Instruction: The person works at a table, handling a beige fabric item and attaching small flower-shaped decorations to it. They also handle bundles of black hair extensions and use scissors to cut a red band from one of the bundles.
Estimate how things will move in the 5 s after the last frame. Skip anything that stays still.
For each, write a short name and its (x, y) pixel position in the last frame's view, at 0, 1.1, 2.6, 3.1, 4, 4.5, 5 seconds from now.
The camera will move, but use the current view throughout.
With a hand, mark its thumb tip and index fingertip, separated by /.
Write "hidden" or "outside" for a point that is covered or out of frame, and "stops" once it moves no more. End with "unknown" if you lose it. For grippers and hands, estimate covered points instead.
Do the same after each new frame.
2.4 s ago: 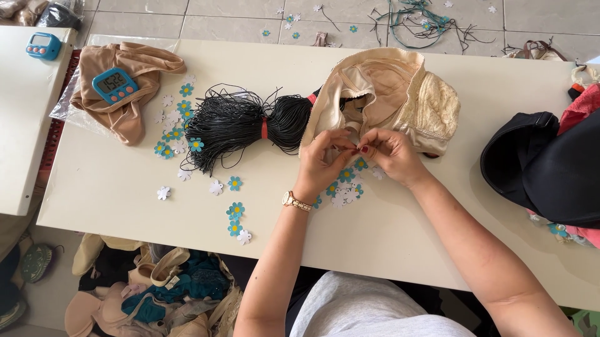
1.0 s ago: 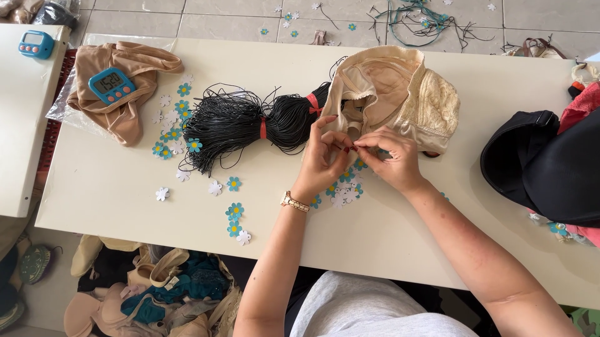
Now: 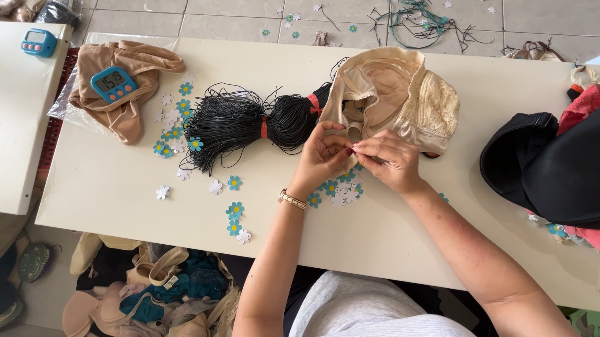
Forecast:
cream satin bra: (386, 98) (386, 98) (382, 103) (441, 112) outside outside outside
left hand: (350, 152)/(342, 127) (331, 145)/(323, 128) (301, 137)/(300, 116) (385, 111)/(369, 100) (406, 145)/(405, 118) (397, 160)/(407, 143) (366, 173)/(380, 159)
right hand: (354, 148)/(356, 152) (369, 145)/(369, 141) (418, 112)/(427, 94) (390, 169)/(434, 95) outside outside outside

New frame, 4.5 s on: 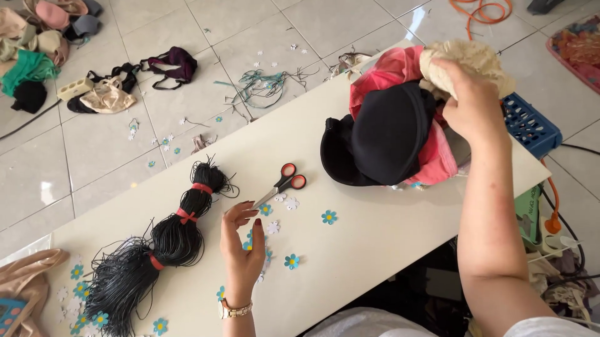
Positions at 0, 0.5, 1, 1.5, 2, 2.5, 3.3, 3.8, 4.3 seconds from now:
cream satin bra: (464, 67) (434, 67) hidden hidden hidden hidden hidden hidden hidden
red and black scissors: (280, 186) (280, 186) (267, 195) (268, 184) (279, 161) (273, 166) (276, 177) stops
white-backed paper flower: hidden hidden hidden hidden hidden hidden (239, 238) (240, 235) (225, 257)
left hand: (254, 223)/(249, 208) (237, 250)/(237, 234) (220, 272)/(218, 262) (281, 228)/(272, 214) (292, 231)/(260, 214) (336, 241)/(303, 212) (204, 289)/(191, 279) (213, 312)/(201, 303) outside
right hand: (459, 101)/(438, 61) (390, 93)/(376, 66) (263, 201)/(261, 197) (268, 189)/(269, 183) (280, 165)/(279, 159) (267, 155)/(268, 152) (245, 246)/(233, 239) (236, 250)/(230, 249) (221, 253)/(222, 248)

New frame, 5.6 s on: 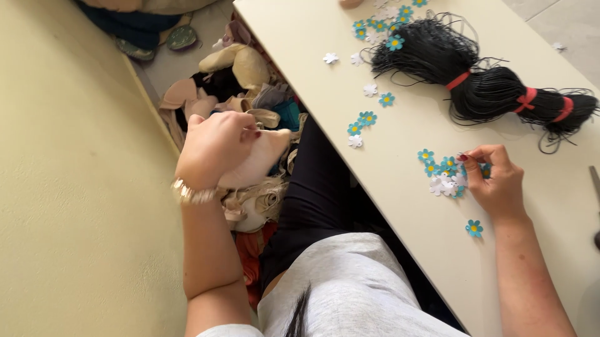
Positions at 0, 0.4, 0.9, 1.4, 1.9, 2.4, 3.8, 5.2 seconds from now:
peach padded bra: (253, 159) (375, 196) (540, 156) outside outside (537, 94) stops
white-backed paper flower: (464, 157) (470, 156) hidden hidden hidden outside (561, 160) (517, 161)
left hand: (238, 135)/(251, 145) (375, 161)/(365, 166) (571, 61)/(533, 102) outside outside (527, 2)/(502, 19) (494, 139)/(506, 116) (499, 163)/(510, 153)
right hand: (466, 157)/(473, 155) (470, 159)/(478, 155) (522, 167)/(517, 176) outside outside outside (568, 161)/(567, 166) (517, 166)/(525, 161)

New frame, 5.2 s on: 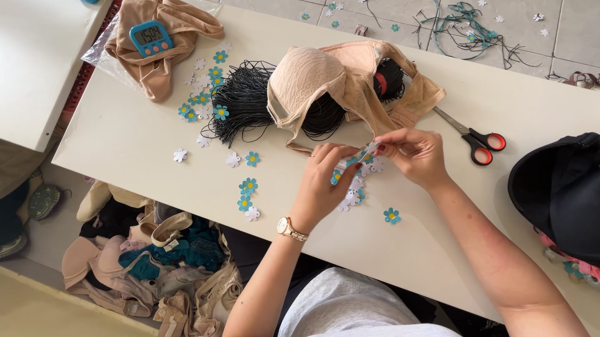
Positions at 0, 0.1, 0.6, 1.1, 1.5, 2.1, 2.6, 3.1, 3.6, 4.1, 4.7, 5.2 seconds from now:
peach padded bra: (345, 89) (345, 89) (345, 89) (345, 89) (345, 89) (345, 89) (345, 89) (345, 89) (344, 89) (346, 91) (347, 90) (369, 54)
white-backed paper flower: (371, 148) (367, 152) (335, 146) (334, 147) (357, 156) (359, 154) (351, 163) hidden hidden hidden hidden hidden
left hand: (358, 163)/(359, 152) (361, 166)/(361, 152) (326, 148)/(331, 146) (326, 149)/(327, 143) (354, 165)/(350, 152) (311, 156)/(316, 150) (346, 169)/(342, 172) (339, 178)/(339, 179) (341, 179)/(334, 182) (340, 180)/(338, 171) (302, 125)/(288, 107) (406, 97)/(410, 93)
right hand: (377, 147)/(379, 140) (370, 155)/(374, 147) (386, 169)/(382, 165) (379, 168)/(376, 162) (361, 162)/(359, 160) (364, 151)/(366, 152) (358, 158)/(357, 159) (446, 97)/(436, 98) (390, 117)/(390, 115) (480, 123)/(482, 115) (456, 138)/(475, 113) (382, 89)/(429, 34)

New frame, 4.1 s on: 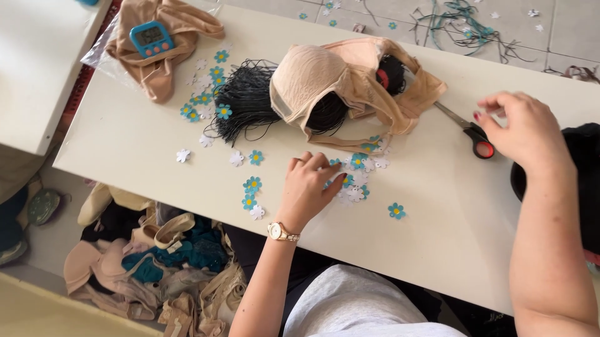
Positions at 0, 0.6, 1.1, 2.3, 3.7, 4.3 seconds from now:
peach padded bra: (347, 87) (349, 87) (372, 50) (427, 106) stops
red and black scissors: (471, 128) (471, 128) (471, 128) (471, 128) (408, 114) (363, 100)
left hand: (343, 176)/(341, 167) (304, 122)/(290, 104) (408, 90)/(412, 86) (352, 107)/(358, 98) (327, 84)/(326, 79) (267, 109)/(268, 100)
right hand: (480, 116)/(481, 109) (456, 132)/(475, 106) (384, 84)/(430, 28) (501, 141)/(499, 124) (409, 138)/(391, 129) (355, 133)/(345, 99)

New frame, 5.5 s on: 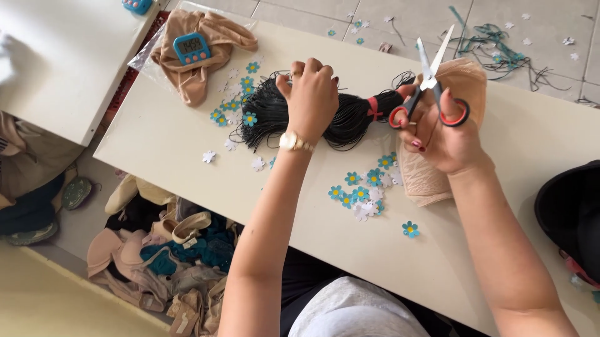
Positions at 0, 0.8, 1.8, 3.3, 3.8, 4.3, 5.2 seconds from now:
red and black scissors: (429, 82) (372, 112) (341, 109) (447, 98) (497, 72) (484, 76) (467, 78)
black strand bundle with red bands: (317, 116) (317, 116) (317, 116) (317, 116) (317, 116) (316, 111) (307, 87)
short black strand: hidden (324, 74) (331, 80) (328, 152) (328, 166) stops
left hand: (329, 83)/(328, 88) (319, 76)/(320, 79) (322, 80)/(326, 81) (334, 152)/(331, 145) (321, 119)/(323, 118) (334, 133)/(352, 132) (307, 76)/(310, 70)
right hand: (447, 91)/(402, 94) (383, 141)/(374, 110) (348, 129)/(354, 115) (458, 132)/(461, 86) (473, 110)/(472, 78) (464, 93)/(452, 79) (446, 95)/(437, 84)

